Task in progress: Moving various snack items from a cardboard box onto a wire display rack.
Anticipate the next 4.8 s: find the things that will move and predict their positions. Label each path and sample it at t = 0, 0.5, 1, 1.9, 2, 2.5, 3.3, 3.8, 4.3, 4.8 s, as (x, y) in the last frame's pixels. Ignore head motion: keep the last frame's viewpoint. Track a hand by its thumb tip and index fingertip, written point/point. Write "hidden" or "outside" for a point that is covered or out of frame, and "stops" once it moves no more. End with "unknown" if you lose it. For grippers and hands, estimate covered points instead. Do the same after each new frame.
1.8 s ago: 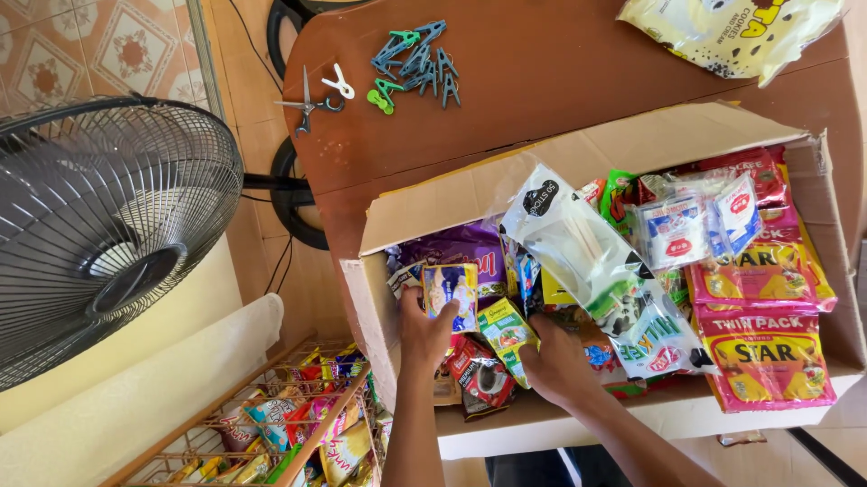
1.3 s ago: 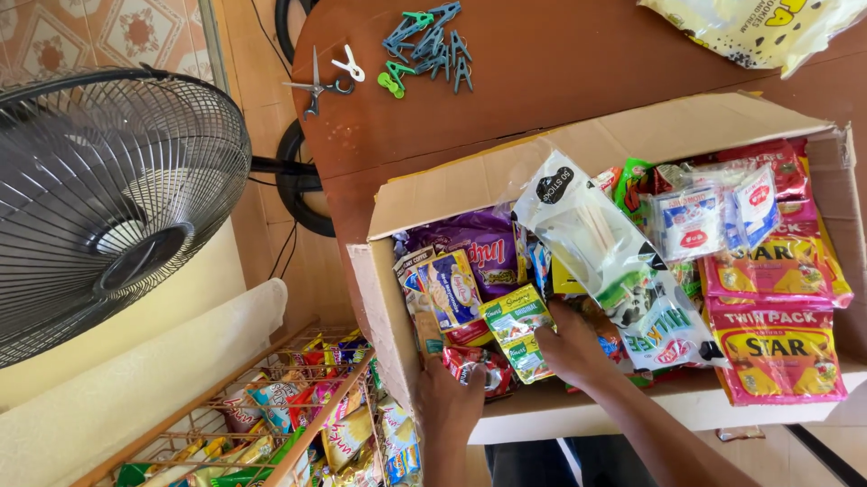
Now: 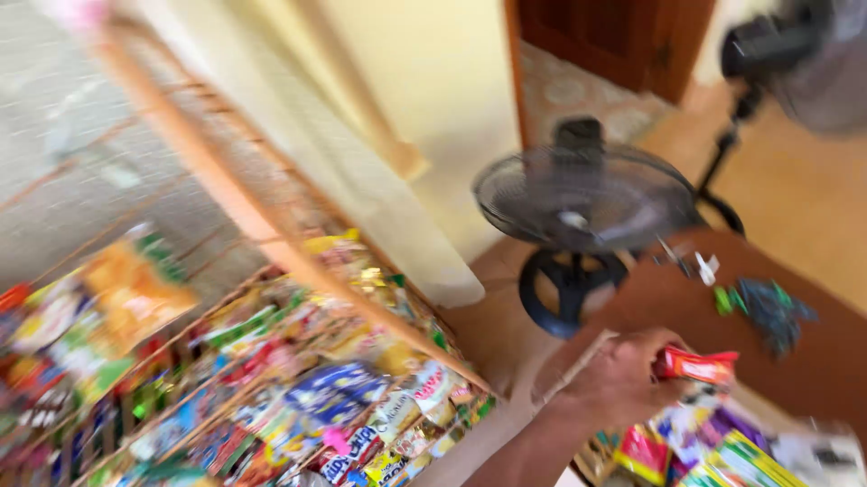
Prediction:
green and yellow Knorr sachet strip: (738, 465) hidden hidden (21, 421) (21, 425) outside outside stops
red Nescafe coffee sachets: (695, 368) outside outside outside outside outside stops
red and yellow Datu Puti pouch: (643, 452) (643, 452) (643, 452) (643, 452) (643, 452) (643, 452) (643, 452) (643, 452) (630, 471) outside
left hand: (685, 383)/(669, 341) (38, 324)/(6, 267) outside outside outside outside outside (389, 380)/(370, 307) (710, 458)/(692, 442) (631, 473)/(611, 433)

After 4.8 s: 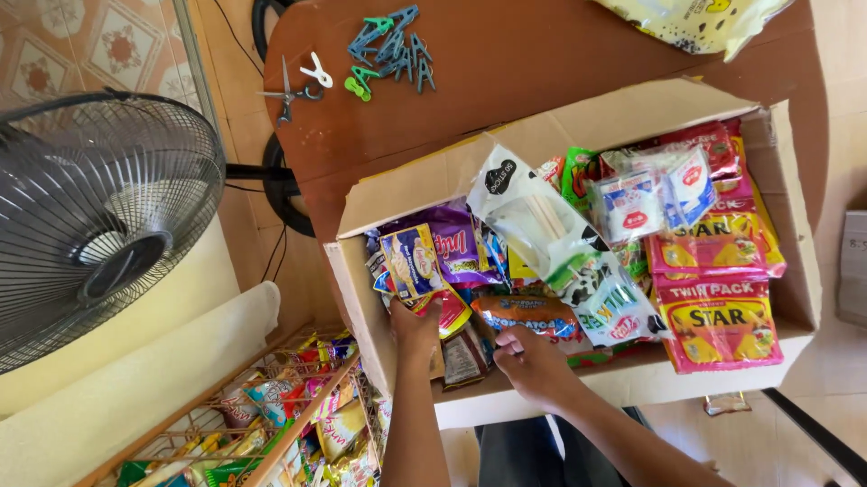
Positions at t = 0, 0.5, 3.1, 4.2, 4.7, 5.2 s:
blue and yellow mayonnaise sachet: (410, 260) (410, 260) outside outside outside hidden
red and yellow Datu Puti pouch: (448, 311) (464, 336) hidden outside outside outside
left hand: (439, 298)/(406, 287) (459, 347)/(449, 311) outside outside outside outside
right hand: (495, 354)/(499, 341) (460, 335)/(471, 319) outside outside outside outside

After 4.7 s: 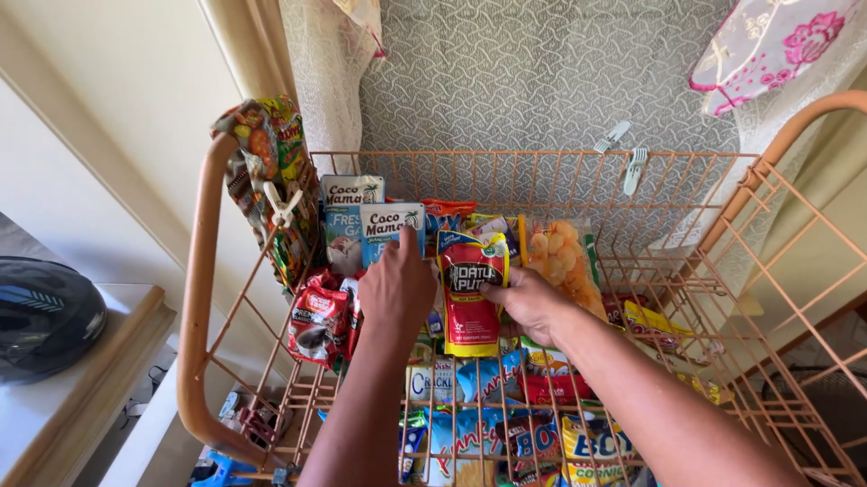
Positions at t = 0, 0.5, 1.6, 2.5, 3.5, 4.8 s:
left hand: (422, 263)/(408, 246) (450, 278)/(441, 264) outside outside outside outside
right hand: (480, 288)/(474, 284) (476, 299)/(495, 287) outside outside outside outside

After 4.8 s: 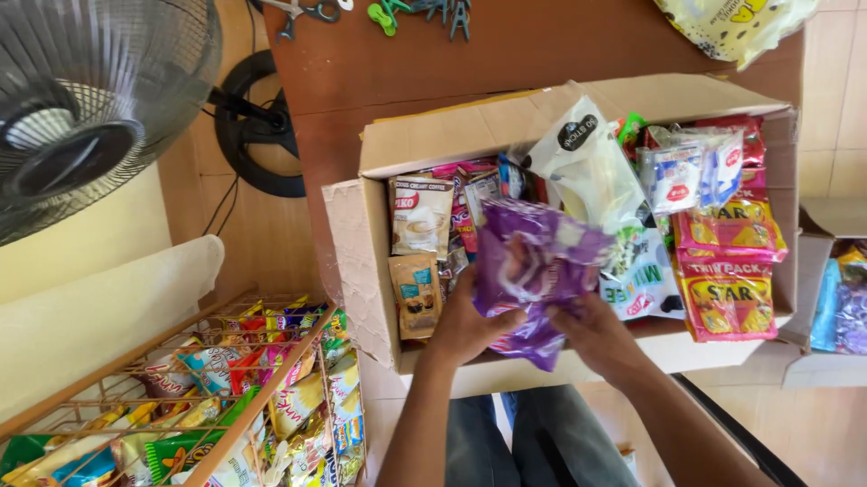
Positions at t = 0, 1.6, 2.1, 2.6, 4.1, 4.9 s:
purple Inipit snack bag: (535, 277) (457, 241) hidden hidden outside outside
orange polvoron pack with blue lettering: hidden (554, 223) (371, 119) hidden outside outside
left hand: (524, 315)/(492, 265) (478, 301)/(412, 269) outside unknown
right hand: (547, 312)/(544, 303) (555, 224)/(565, 217) (234, 9)/outside unknown

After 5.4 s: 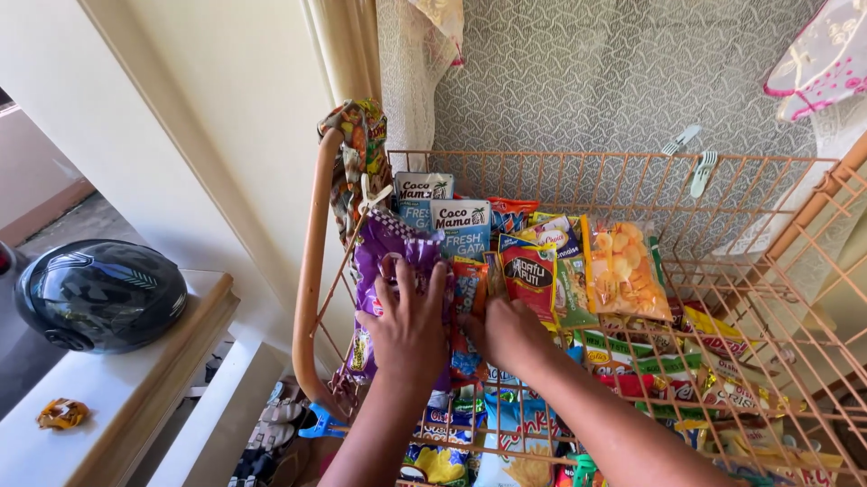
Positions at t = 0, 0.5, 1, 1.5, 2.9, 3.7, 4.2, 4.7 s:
purple Inipit snack bag: (400, 298) (431, 315) (481, 297) (541, 302) hidden hidden hidden hidden
orange polvoron pack with blue lettering: (467, 318) (472, 319) (483, 317) (492, 326) hidden hidden hidden hidden
left hand: (437, 320)/(433, 266) (453, 286)/(407, 241) (464, 311)/(431, 266) (464, 296)/(424, 244) outside outside outside outside
right hand: (461, 322)/(487, 327) (466, 329)/(477, 319) (474, 334)/(487, 324) (486, 348)/(491, 335) outside outside outside outside

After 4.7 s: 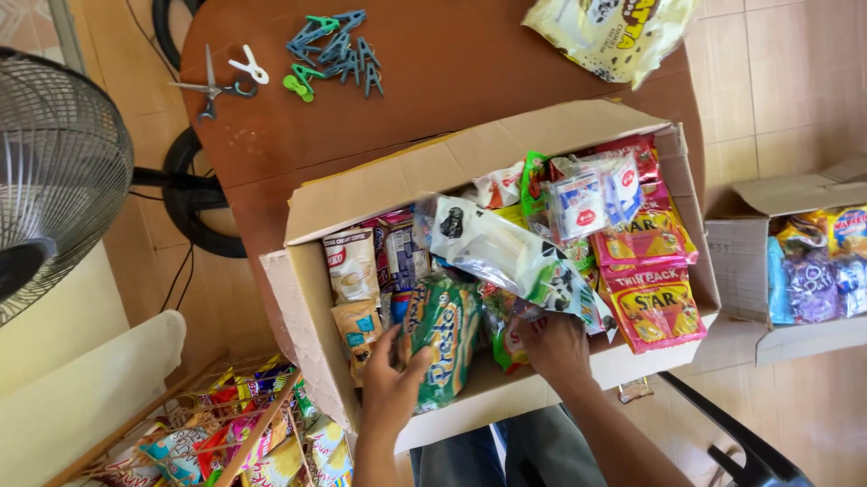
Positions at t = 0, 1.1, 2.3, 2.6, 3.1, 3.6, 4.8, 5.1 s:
green Presto biscuit pack: (440, 341) (393, 352) (409, 356) (402, 409) hidden hidden hidden hidden
colourful Frutos candy bag: (508, 331) (491, 341) (489, 317) (502, 333) (380, 406) hidden hidden hidden
left hand: (429, 350)/(409, 327) (380, 374)/(373, 359) (418, 340)/(377, 340) (416, 369)/(364, 362) unknown
right hand: (519, 323)/(534, 314) (505, 304)/(499, 311) (487, 322)/(510, 306) (503, 328)/(514, 310) (387, 434)/(383, 400) unknown

